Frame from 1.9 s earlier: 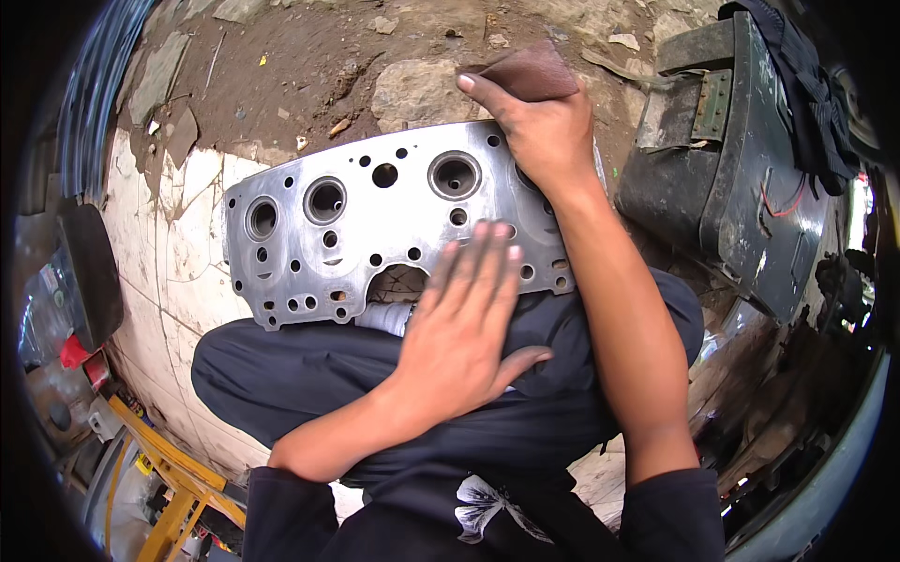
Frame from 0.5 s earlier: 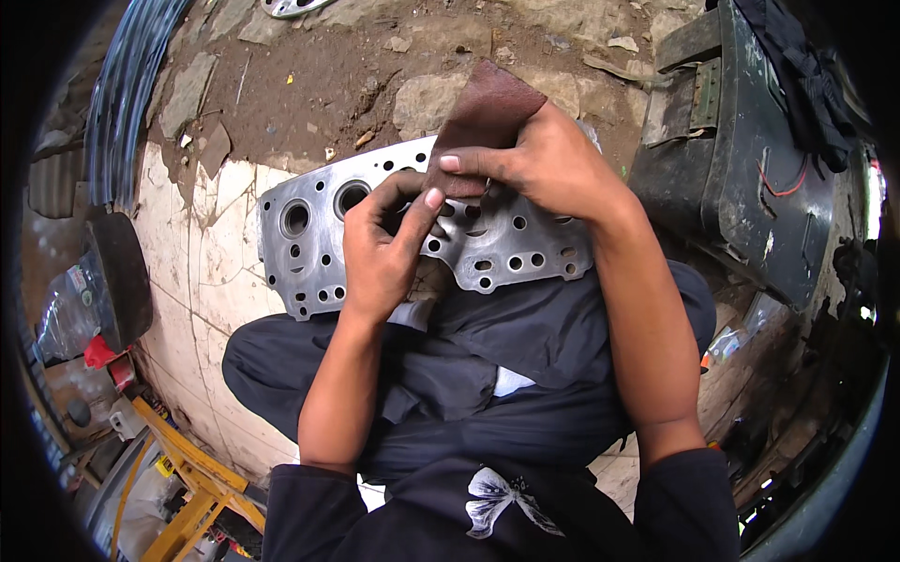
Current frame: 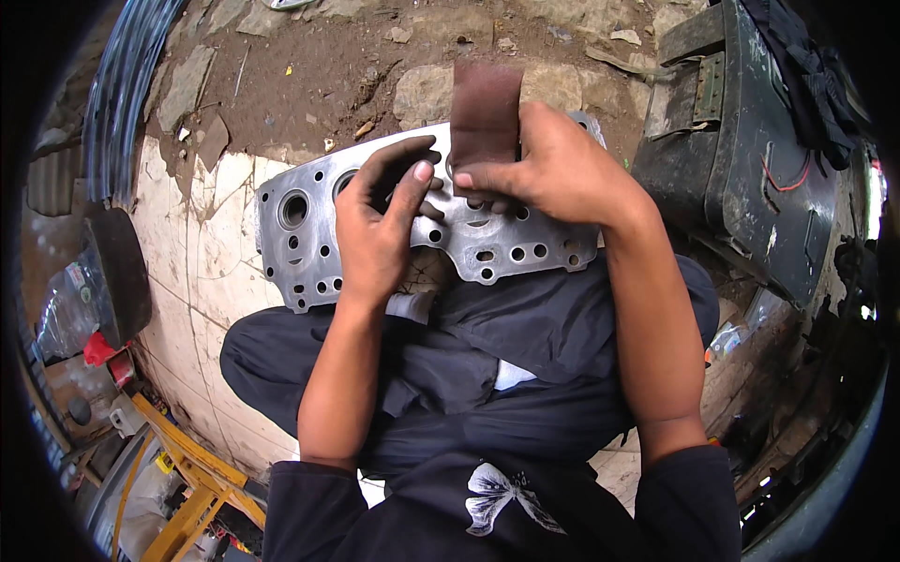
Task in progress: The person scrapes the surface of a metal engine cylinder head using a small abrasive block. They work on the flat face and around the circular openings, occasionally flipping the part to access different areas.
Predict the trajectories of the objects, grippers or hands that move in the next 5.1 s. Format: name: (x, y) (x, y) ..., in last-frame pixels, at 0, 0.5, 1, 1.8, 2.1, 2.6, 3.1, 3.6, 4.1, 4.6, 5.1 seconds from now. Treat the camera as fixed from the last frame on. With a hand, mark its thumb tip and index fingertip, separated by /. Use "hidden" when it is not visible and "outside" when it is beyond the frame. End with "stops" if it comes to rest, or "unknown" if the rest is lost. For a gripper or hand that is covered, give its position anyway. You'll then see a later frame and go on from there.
reddish-brown sandpaper block: (485, 124) (467, 169) (446, 183) (461, 172) (469, 172) (483, 167) (474, 185) (463, 174) (448, 170) (556, 62) (543, 64)
left hand: (431, 165)/(435, 149) (456, 188)/(439, 177) (430, 188)/(418, 157) (421, 173)/(415, 142) (413, 169)/(413, 142) (384, 148)/(417, 142) (376, 144)/(415, 142) (380, 143)/(415, 136) (373, 142)/(400, 133) (553, 316)/(509, 220) (559, 286)/(541, 210)
right hand: (467, 180)/(478, 145) (500, 207)/(495, 164) (495, 217)/(470, 169) (500, 217)/(476, 174) (507, 208)/(488, 169) (505, 214)/(496, 175) (502, 224)/(492, 168) (494, 221)/(487, 172) (468, 213)/(470, 172) (508, 68)/(524, 56) (505, 90)/(524, 60)

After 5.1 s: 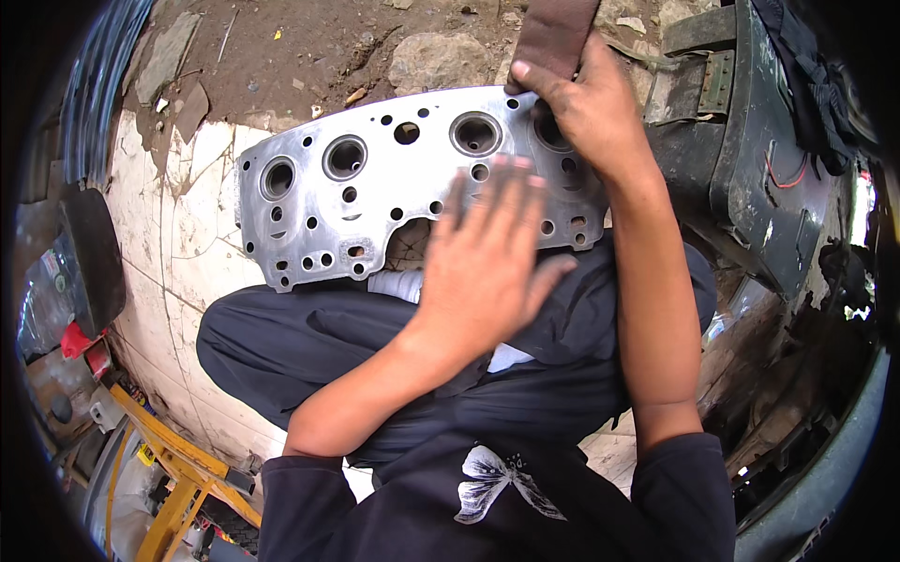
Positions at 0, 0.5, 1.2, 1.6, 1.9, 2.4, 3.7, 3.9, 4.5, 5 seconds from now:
reddish-brown sandpaper block: (554, 37) (458, 131) (483, 104) (505, 174) (497, 174) (491, 175) (525, 73) (512, 76) (512, 64) (530, 49)
left hand: (558, 264)/(544, 184) (392, 120)/(391, 109) (435, 137)/(434, 126) (429, 127)/(428, 123) (436, 128)/(439, 123) (438, 124)/(441, 120) (442, 212)/(459, 193) (442, 217)/(461, 190) (462, 198)/(463, 122) (486, 168)/(451, 98)
right hand: (514, 58)/(533, 31) (466, 184)/(458, 93) (461, 136)/(460, 91) (509, 192)/(495, 158) (497, 191)/(492, 162) (488, 190)/(492, 163) (495, 94)/(517, 62) (486, 93)/(509, 61) (484, 81)/(509, 54) (498, 58)/(522, 40)

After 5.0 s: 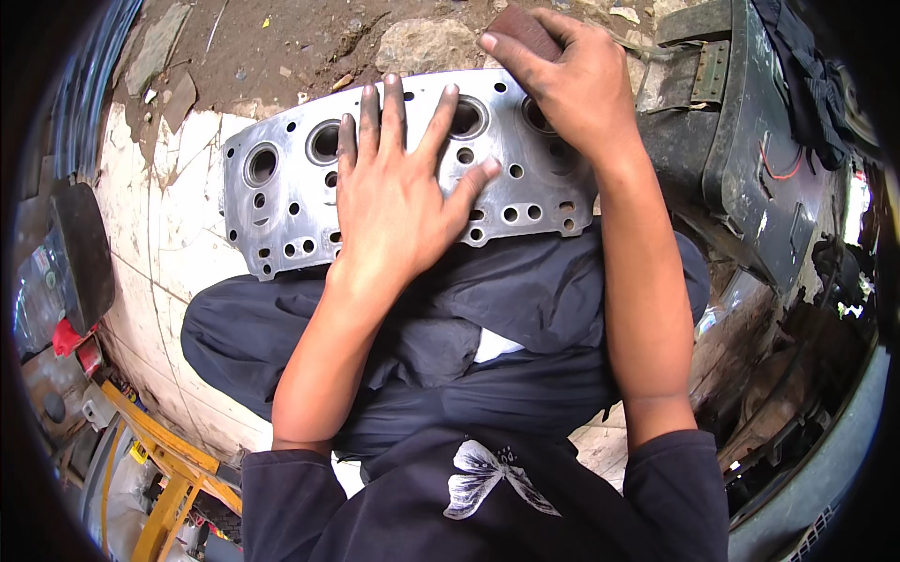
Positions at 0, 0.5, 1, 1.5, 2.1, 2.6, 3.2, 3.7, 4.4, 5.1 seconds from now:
reddish-brown sandpaper block: (523, 34) (506, 98) (535, 206) (491, 131) (420, 149) (481, 15) (495, 10) (440, 26) (411, 60) (349, 165)
left hand: (475, 152)/(441, 82) (336, 113)/(298, 88) (340, 97)/(314, 90) (344, 90)/(322, 89) (298, 98)/(303, 77) (422, 155)/(410, 119) (452, 65)/(448, 29) (408, 49)/(402, 24) (370, 67)/(370, 49) (253, 176)/(240, 148)
right hand: (490, 41)/(515, 26) (495, 130)/(487, 109) (446, 281)/(473, 170) (397, 233)/(451, 121) (417, 167)/(412, 129) outside outside outside (395, 74)/(405, 38) (341, 190)/(328, 150)

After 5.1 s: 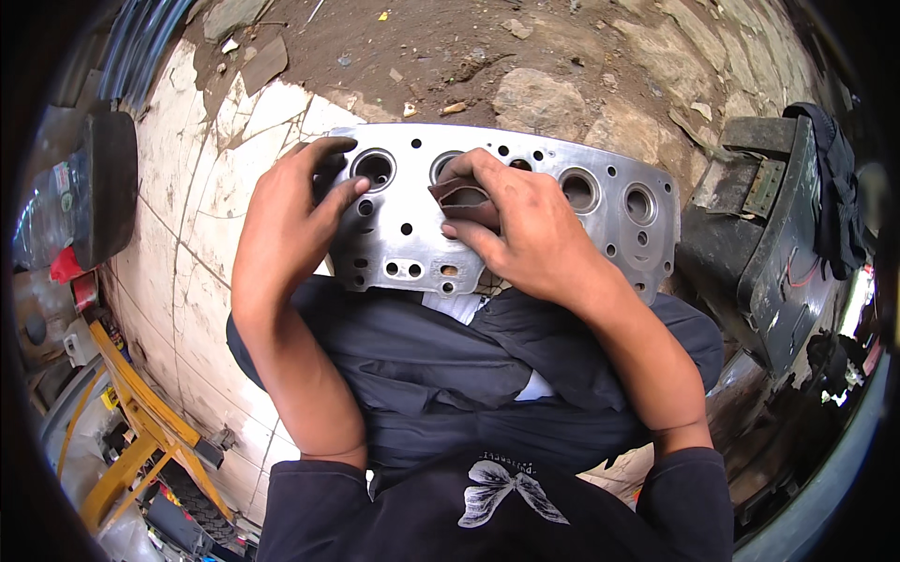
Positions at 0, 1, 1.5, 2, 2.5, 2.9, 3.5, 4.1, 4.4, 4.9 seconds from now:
metal engine cylinder head: (499, 208) (479, 213) (480, 214) (484, 212) (486, 214) (489, 212) (491, 209) (514, 205) (512, 203) (503, 198)
reddish-brown sandpaper block: (468, 205) (460, 218) (464, 221) (457, 218) (476, 223) (457, 212) (459, 209) (679, 233) (688, 234) (673, 206)
left hand: (356, 181)/(343, 145) (321, 162)/(303, 169) (344, 134)/(324, 107) (403, 131)/(387, 103) (397, 131)/(380, 108) (402, 130)/(384, 107) (407, 130)/(389, 108) (424, 110)/(395, 128) (414, 108)/(399, 122) (406, 105)/(380, 123)
right hand: (453, 225)/(452, 184) (454, 234)/(451, 199) (457, 237)/(455, 200) (453, 238)/(453, 200) (456, 237)/(459, 198) (444, 237)/(449, 194) (449, 232)/(453, 191) (657, 206)/(665, 198) (696, 221)/(689, 215) (693, 196)/(683, 182)

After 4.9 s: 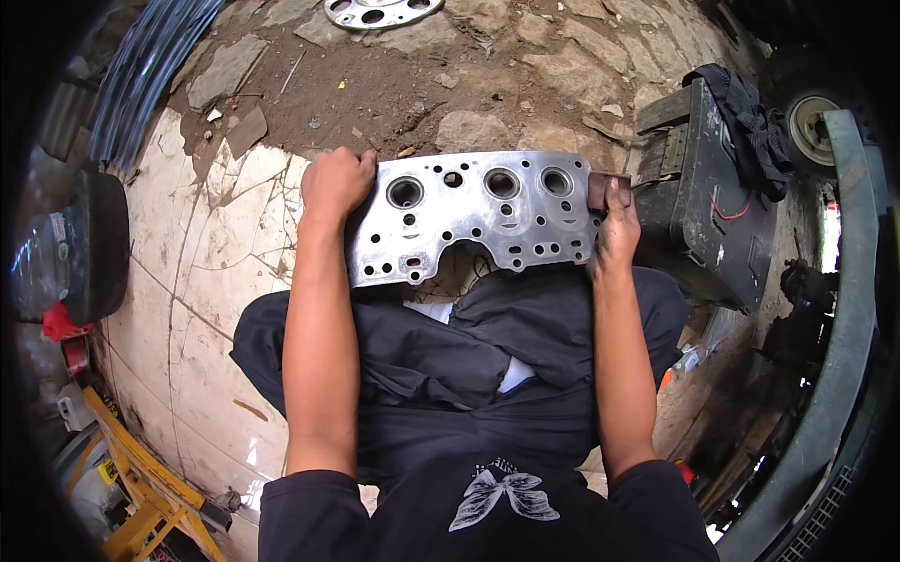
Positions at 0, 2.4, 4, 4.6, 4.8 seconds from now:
metal engine cylinder head: (461, 215) (442, 155) (441, 181) (438, 162) (428, 164)
reddish-brown sandpaper block: (605, 192) (533, 94) (420, 143) (543, 87) (536, 82)
left hand: (375, 152)/(354, 171) (342, 163)/(318, 161) (327, 160)/(320, 172) (312, 169)/(322, 184) (307, 173)/(318, 182)
right hand: (617, 177)/(610, 172) (529, 89)/(536, 76) (419, 147)/(413, 124) (535, 70)/(531, 84) (534, 64)/(528, 77)

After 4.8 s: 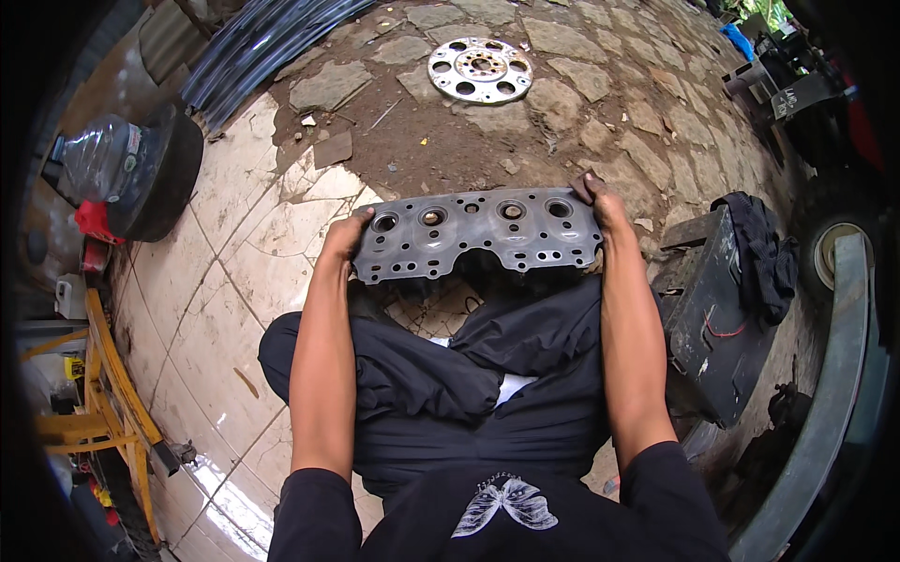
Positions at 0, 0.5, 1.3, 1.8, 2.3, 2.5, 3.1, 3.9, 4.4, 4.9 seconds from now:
metal engine cylinder head: (475, 235) (468, 234) (470, 250) (465, 234) (467, 210) (463, 206) (463, 228) (467, 222) (462, 220) (462, 209)
reddish-brown sandpaper block: (585, 187) (592, 165) (591, 171) (591, 154) (481, 185) (475, 180) (487, 193) (484, 169) (480, 149) (546, 146)
left hand: (373, 206)/(379, 217) (342, 203)/(344, 209) (350, 198)/(345, 203) (354, 179)/(347, 194) (365, 165)/(354, 186) (364, 164)/(354, 188) (357, 195)/(340, 214) (365, 206)/(346, 233) (373, 214)/(357, 248) (370, 207)/(353, 232)
right hand: (588, 171)/(579, 181) (595, 151)/(586, 153) (588, 163)/(603, 159) (571, 149)/(588, 143) (464, 190)/(475, 172) (462, 184)/(473, 167) (473, 196)/(485, 179) (474, 174)/(486, 157) (476, 151)/(492, 134) (540, 137)/(540, 142)

